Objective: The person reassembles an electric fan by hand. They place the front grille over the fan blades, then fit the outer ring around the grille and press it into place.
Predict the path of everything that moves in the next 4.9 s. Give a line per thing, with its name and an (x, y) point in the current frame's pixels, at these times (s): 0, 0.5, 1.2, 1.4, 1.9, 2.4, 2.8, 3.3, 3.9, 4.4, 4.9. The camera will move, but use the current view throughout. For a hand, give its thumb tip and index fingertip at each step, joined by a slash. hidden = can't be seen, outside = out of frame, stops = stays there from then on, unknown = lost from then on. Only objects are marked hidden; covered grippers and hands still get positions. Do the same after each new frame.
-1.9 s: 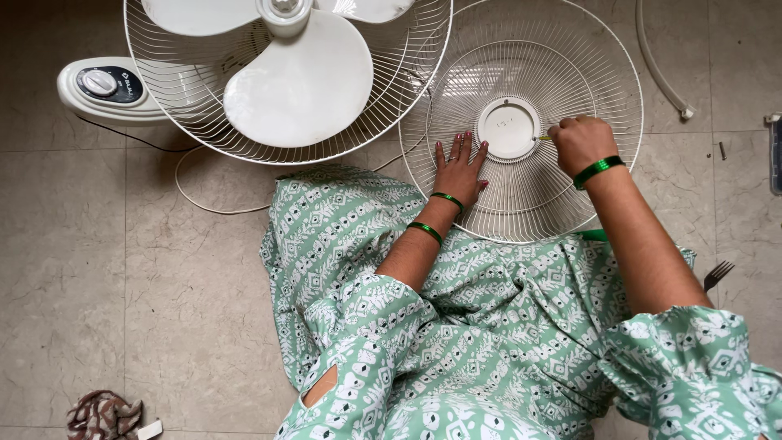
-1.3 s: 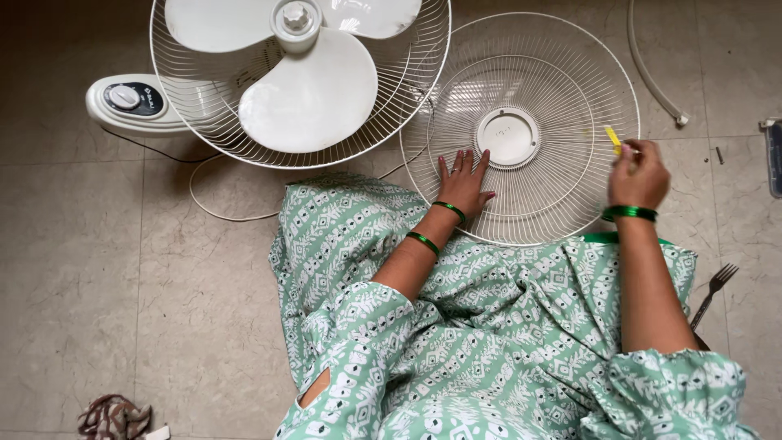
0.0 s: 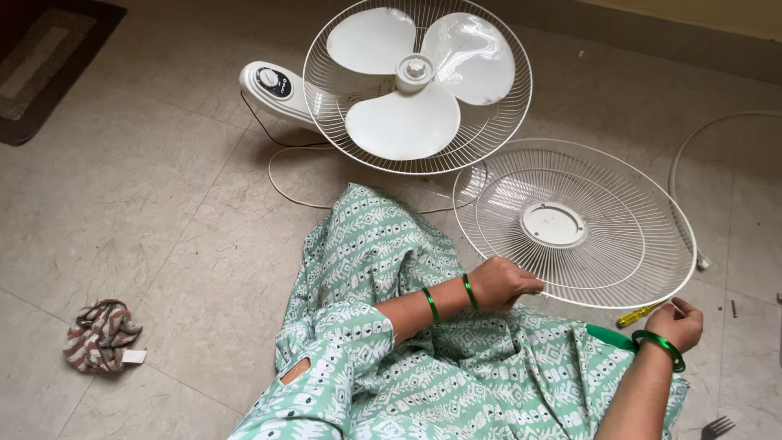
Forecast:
white wire front fan grille: (568, 224) (663, 198) (549, 176) (547, 188) (568, 216) (525, 211) (452, 172) (436, 167) (435, 78) (417, 73) (415, 83)
left hand: (529, 290)/(540, 289) (530, 202)/(548, 214) (365, 197)/(384, 184) (374, 221)/(387, 203) (335, 190)/(388, 209) (313, 159)/(341, 148) (241, 141)/(259, 156) (262, 124)/(277, 135) (248, 20)/(253, 1) (280, 6)/(285, 3) (292, 5)/(288, 7)
right hand: (671, 304)/(678, 299) (667, 274)/(669, 272) (596, 261)/(587, 245) (600, 264)/(583, 247) (643, 271)/(631, 242) (635, 248)/(629, 221) (561, 217)/(565, 191) (516, 192)/(508, 181) (492, 62)/(484, 63) (475, 47)/(471, 50) (474, 61)/(471, 65)

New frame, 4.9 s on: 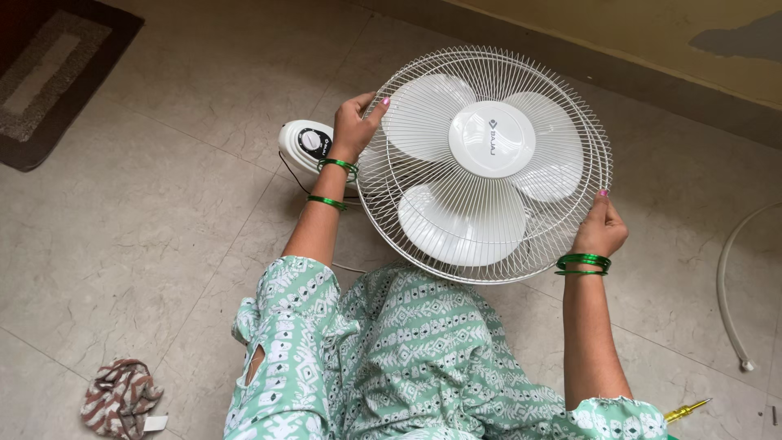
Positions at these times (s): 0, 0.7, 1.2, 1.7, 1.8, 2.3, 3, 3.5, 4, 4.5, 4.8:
left hand: (387, 101)/(376, 93) (355, 125)/(369, 117) (353, 128)/(365, 112) (352, 128)/(367, 111) (349, 129)/(362, 111) (360, 134)/(368, 111) (365, 129)/(371, 109) (363, 127)/(368, 108) (366, 127)/(369, 108) (344, 126)/(351, 109) (332, 130)/(347, 113)
right hand: (604, 192)/(594, 188) (606, 200)/(598, 195) (600, 206)/(609, 204) (597, 208)/(607, 209) (597, 206)/(607, 210) (610, 209)/(615, 216) (624, 208)/(617, 215) (626, 200)/(618, 210) (616, 197)/(612, 212) (623, 201)/(626, 196) (623, 208)/(618, 201)

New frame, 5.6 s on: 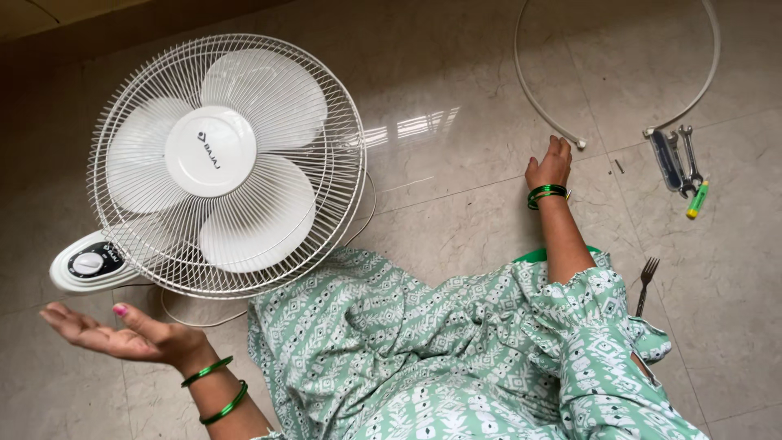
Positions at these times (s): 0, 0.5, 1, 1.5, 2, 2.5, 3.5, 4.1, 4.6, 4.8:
white plastic outer ring: (617, 49) (621, 65) (525, 102) (525, 102) (553, 108) (590, 139) (291, 248) (236, 124) (211, 51) (187, 76)
left hand: (120, 305)/(49, 315) (367, 253)/(354, 232) (439, 239)/(442, 211) (498, 209)/(491, 181) (480, 220)/(462, 198) (489, 269)/(468, 237) outside (5, 405)/(16, 374) (0, 245)/(11, 237) (21, 229)/(26, 220)
right hand: (533, 160)/(554, 136) (549, 155)/(558, 157) (494, 185)/(498, 170) (624, 145)/(655, 134) (623, 167)/(629, 157) (720, 221)/(730, 211) (590, 237)/(593, 237) (495, 103)/(496, 98) (412, 59)/(407, 58) (369, 61)/(362, 60)

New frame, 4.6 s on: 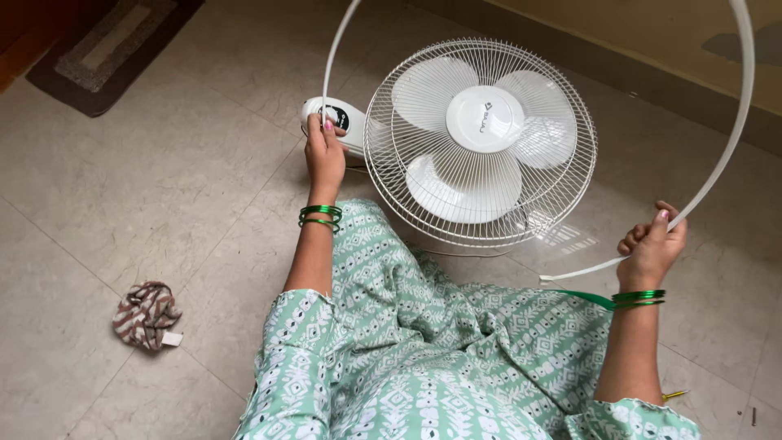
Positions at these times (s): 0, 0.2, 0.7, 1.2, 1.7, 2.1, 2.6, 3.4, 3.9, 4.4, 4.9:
white wire front fan grille: (483, 130) (483, 130) (483, 130) (483, 130) (483, 130) (483, 130) (501, 134) (493, 132) (489, 138) (490, 126) (490, 117)
white plastic outer ring: (535, 104) (496, 101) (470, 130) (470, 135) (488, 124) (490, 124) (484, 127) (484, 119) (483, 127) (484, 121) (490, 101)
left hand: (329, 119)/(334, 118) (328, 112)/(333, 108) (325, 153)/(328, 138) (326, 159)/(330, 144) (370, 175)/(359, 149) (371, 143)/(379, 153) (362, 143)/(367, 134) (366, 158)/(366, 135) (360, 142)/(365, 143) (363, 126)/(371, 118) (362, 117)/(367, 106)
right hand: (665, 213)/(659, 208) (629, 188)/(619, 180) (592, 206)/(588, 196) (581, 216)/(583, 207) (576, 212)/(580, 200) (578, 196)/(578, 190) (584, 198)/(583, 192) (568, 208)/(574, 198) (576, 208)/(575, 203) (584, 188)/(573, 181) (591, 170)/(584, 159)

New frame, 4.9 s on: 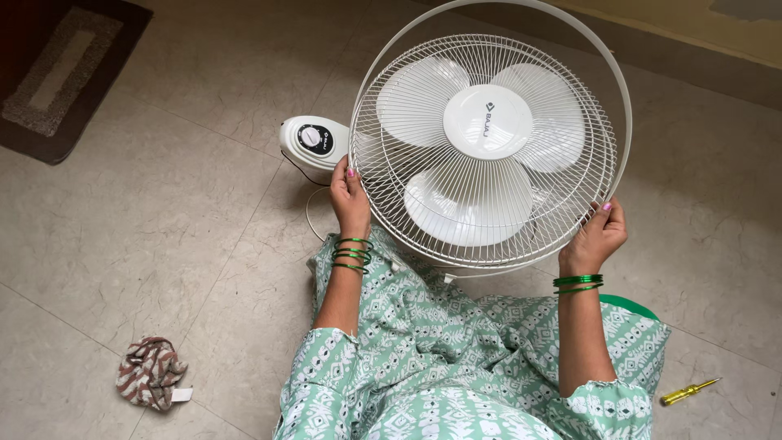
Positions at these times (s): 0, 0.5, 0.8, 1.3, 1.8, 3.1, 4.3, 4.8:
white plastic outer ring: (490, 136) (492, 129) (493, 129) (491, 139) (485, 152) (485, 150) (489, 127) (491, 127)

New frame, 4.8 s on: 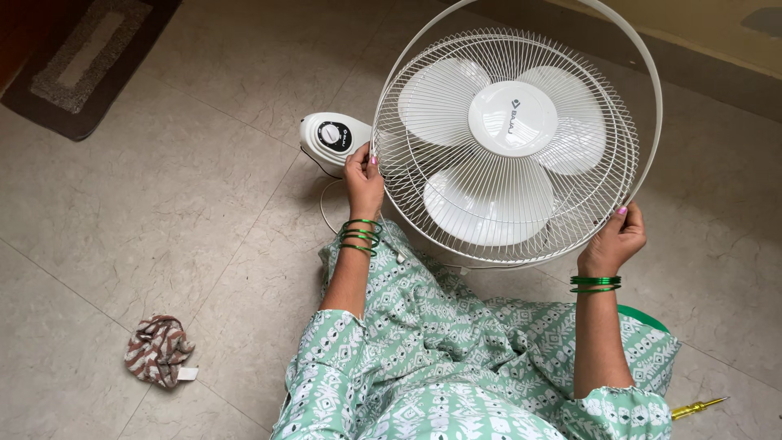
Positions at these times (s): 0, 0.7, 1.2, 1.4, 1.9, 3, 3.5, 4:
left hand: (375, 158)/(374, 142) (376, 162)/(376, 144) (375, 164)/(377, 142) (376, 163)/(375, 142) (375, 160)/(378, 143) (373, 162)/(373, 140) (373, 155)/(372, 139) (368, 144)/(366, 125)
right hand: (624, 202)/(614, 194) (623, 204)/(613, 199) (625, 202)/(618, 188) (625, 203)/(616, 188) (626, 203)/(617, 189) (629, 195)/(618, 190) (625, 198)/(617, 188) (644, 185)/(636, 180)

